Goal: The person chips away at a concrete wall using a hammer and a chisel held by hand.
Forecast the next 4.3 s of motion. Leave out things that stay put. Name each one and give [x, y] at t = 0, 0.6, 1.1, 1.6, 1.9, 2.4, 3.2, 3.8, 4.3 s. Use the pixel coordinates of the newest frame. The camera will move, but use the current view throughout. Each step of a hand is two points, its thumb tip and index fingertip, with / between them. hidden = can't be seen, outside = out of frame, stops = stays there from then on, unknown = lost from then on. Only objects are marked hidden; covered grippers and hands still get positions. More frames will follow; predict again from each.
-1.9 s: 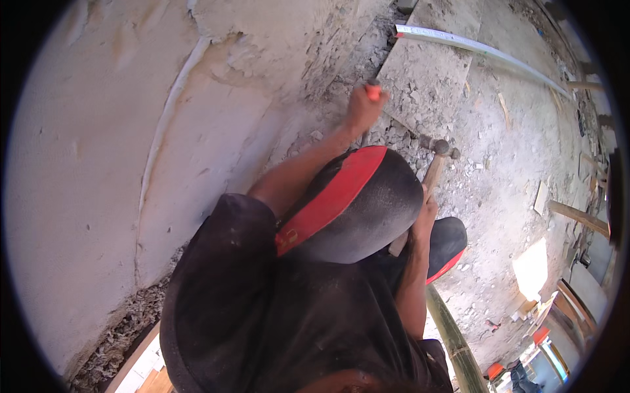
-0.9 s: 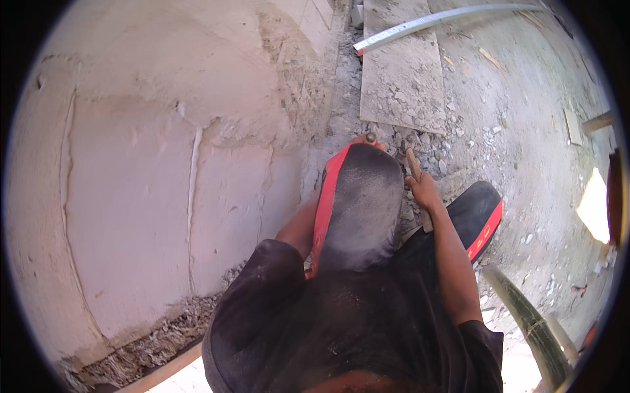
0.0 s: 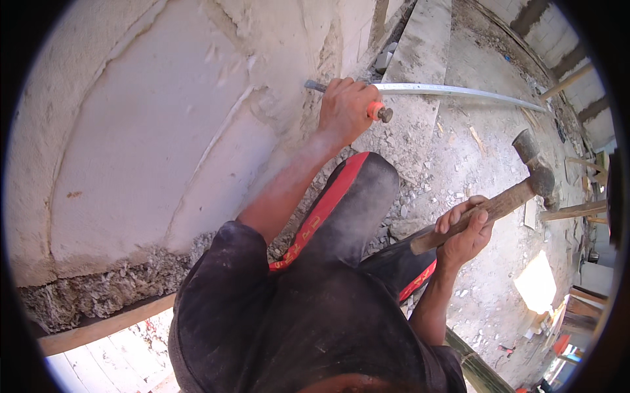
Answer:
ball-peen hammer with wooden handle: [501, 205] [470, 206] [417, 169] [437, 170] [431, 172] [419, 156] [421, 150] [507, 200] [414, 154]
steel chisel with orange grip: [373, 110] [353, 128] [355, 121] [353, 115] [354, 107] [348, 106] [343, 100] [338, 101] [331, 105]
left hand: [376, 102]/[374, 100] [356, 122]/[350, 123] [357, 118]/[350, 120] [352, 108]/[348, 108] [353, 104]/[349, 103] [348, 104]/[345, 103] [346, 99]/[338, 97] [340, 102]/[334, 100] [334, 101]/[327, 100]
right hand: [487, 210]/[473, 199] [455, 225]/[439, 215] [408, 187]/[402, 197] [423, 189]/[417, 201] [422, 180]/[413, 189] [406, 179]/[404, 189] [414, 172]/[409, 186] [483, 194]/[451, 191] [404, 167]/[402, 181]

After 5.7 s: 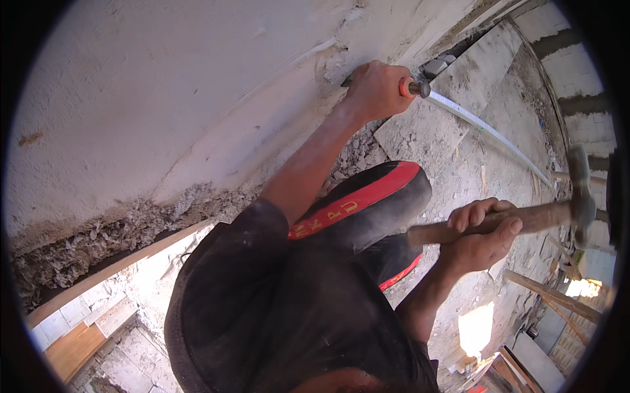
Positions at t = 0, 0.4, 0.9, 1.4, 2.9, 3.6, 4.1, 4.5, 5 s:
ball-peen hammer with wooden handle: [527, 219] [531, 214] [482, 214] [497, 267] [498, 227] [446, 197] [512, 269] [479, 223] [468, 199]
steel chisel with orange grip: [406, 87] [409, 88] [406, 163] [412, 145] [408, 107] [403, 129] [437, 108] [441, 103] [433, 109]
left hand: [410, 88]/[401, 86] [410, 91]/[402, 88] [409, 164]/[401, 160] [413, 143]/[407, 143] [408, 108]/[402, 105] [399, 124]/[395, 122] [442, 104]/[433, 99] [443, 101]/[434, 97] [431, 105]/[427, 100]
right hand: [519, 217]/[496, 203] [527, 210]/[501, 202] [472, 225]/[449, 227] [485, 274]/[462, 261] [486, 235]/[462, 234] [434, 207]/[419, 217] [501, 272]/[481, 261] [476, 233]/[455, 221] [453, 212]/[439, 223]

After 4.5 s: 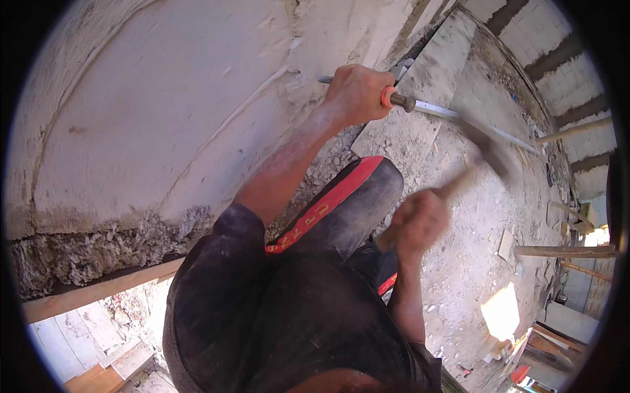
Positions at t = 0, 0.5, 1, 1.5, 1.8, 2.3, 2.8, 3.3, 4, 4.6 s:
ball-peen hammer with wooden handle: [451, 188] [436, 171] [470, 184] [528, 211] [474, 166] [540, 185] [521, 176] [435, 146] [538, 242] [536, 239]
steel chisel with orange grip: [388, 96] [384, 105] [384, 102] [381, 91] [382, 90] [382, 75] [385, 76] [372, 101] [397, 85] [399, 77]
left hand: [389, 95]/[381, 94] [382, 102]/[377, 99] [380, 97]/[375, 95] [382, 94]/[373, 93] [381, 91]/[373, 90] [382, 81]/[377, 78] [387, 80]/[380, 79] [371, 103]/[365, 106] [396, 86]/[391, 81] [401, 79]/[393, 74]
right hand: [451, 197]/[428, 194] [425, 187]/[416, 202] [457, 201]/[436, 202] [506, 209]/[480, 199] [462, 182]/[443, 193] [530, 190]/[504, 174] [495, 168]/[472, 163] [430, 160]/[418, 175] [535, 247]/[514, 222] [536, 243]/[517, 214]

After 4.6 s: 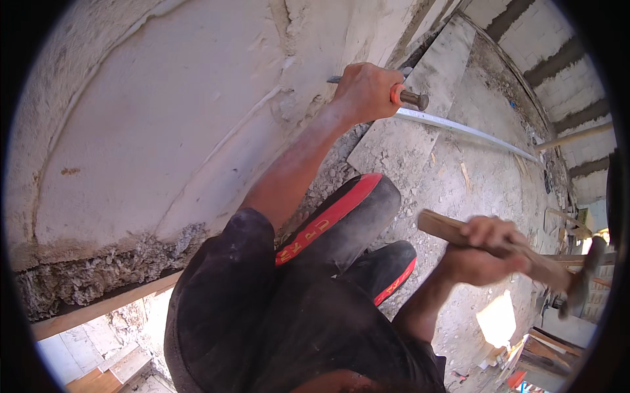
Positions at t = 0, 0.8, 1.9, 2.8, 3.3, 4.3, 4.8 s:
ball-peen hammer with wooden handle: [527, 261] [543, 256] [502, 189] [540, 214] [529, 227] [490, 210] [501, 206]
steel chisel with orange grip: [397, 94] [391, 86] [390, 95] [373, 72] [402, 137] [407, 79] [413, 76]
left hand: [398, 96]/[391, 91] [394, 89]/[386, 86] [392, 95]/[383, 91] [383, 80]/[374, 78] [402, 133]/[400, 129] [408, 80]/[401, 76] [414, 76]/[407, 72]
right hand: [526, 265]/[508, 237] [549, 267]/[537, 234] [487, 199]/[461, 201] [523, 198]/[493, 181] [542, 221]/[517, 209] [492, 240]/[479, 216] [491, 212]/[469, 201]

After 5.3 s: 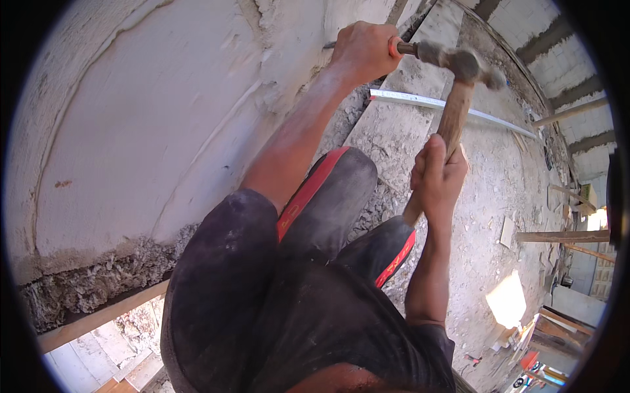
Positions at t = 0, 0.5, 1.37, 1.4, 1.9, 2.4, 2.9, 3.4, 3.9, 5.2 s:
ball-peen hammer with wooden handle: [450, 126] [420, 139] [524, 246] [524, 260] [536, 252] [541, 255] [529, 261] [505, 206] [426, 125] [481, 214]
steel chisel with orange grip: [395, 47] [357, 39] [389, 90] [390, 91] [390, 75] [387, 69] [385, 67] [379, 63] [369, 57] [412, 70]
left hand: [399, 46]/[390, 47] [377, 54]/[371, 56] [386, 86]/[386, 83] [387, 86]/[386, 82] [388, 76]/[384, 72] [387, 68]/[381, 64] [383, 68]/[377, 62] [379, 65]/[373, 61] [376, 64]/[367, 60] [415, 72]/[406, 68]
right hand: [479, 152]/[456, 159] [424, 152]/[417, 167] [508, 253]/[493, 227] [511, 262]/[496, 231] [527, 253]/[511, 226] [530, 252]/[516, 216] [528, 255]/[506, 219] [470, 193]/[452, 184] [412, 149]/[414, 154] [468, 216]/[451, 218]

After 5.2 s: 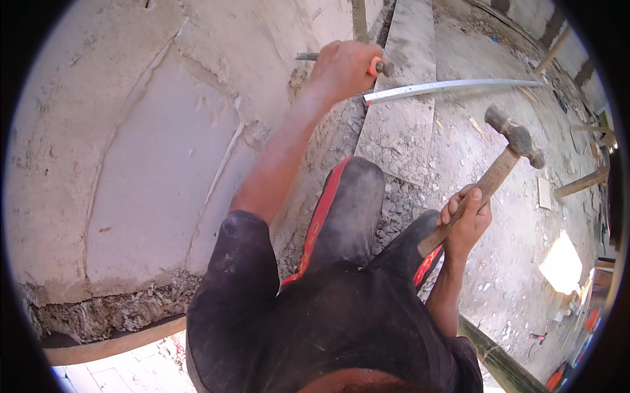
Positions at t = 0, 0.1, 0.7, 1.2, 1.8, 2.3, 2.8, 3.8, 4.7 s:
ball-peen hammer with wooden handle: [490, 182] [496, 181] [532, 160] [508, 128] [436, 93] [437, 90] [455, 85] [502, 80] [527, 186]
steel chisel with orange grip: [374, 66] [371, 58] [371, 45] [361, 36] [358, 46] [343, 36] [353, 39] [350, 37] [368, 77]
left hand: [378, 67]/[368, 66] [372, 58]/[364, 57] [375, 40]/[364, 42] [364, 33]/[355, 36] [357, 37]/[350, 39] [345, 26]/[338, 29] [353, 35]/[347, 37] [348, 33]/[344, 36] [369, 73]/[366, 69]
right hand: [476, 189]/[461, 196] [483, 189]/[466, 194] [522, 156]/[496, 138] [488, 128]/[461, 125] [438, 108]/[425, 126] [433, 106]/[428, 126] [444, 102]/[443, 121] [494, 90]/[470, 104] [520, 191]/[494, 183]

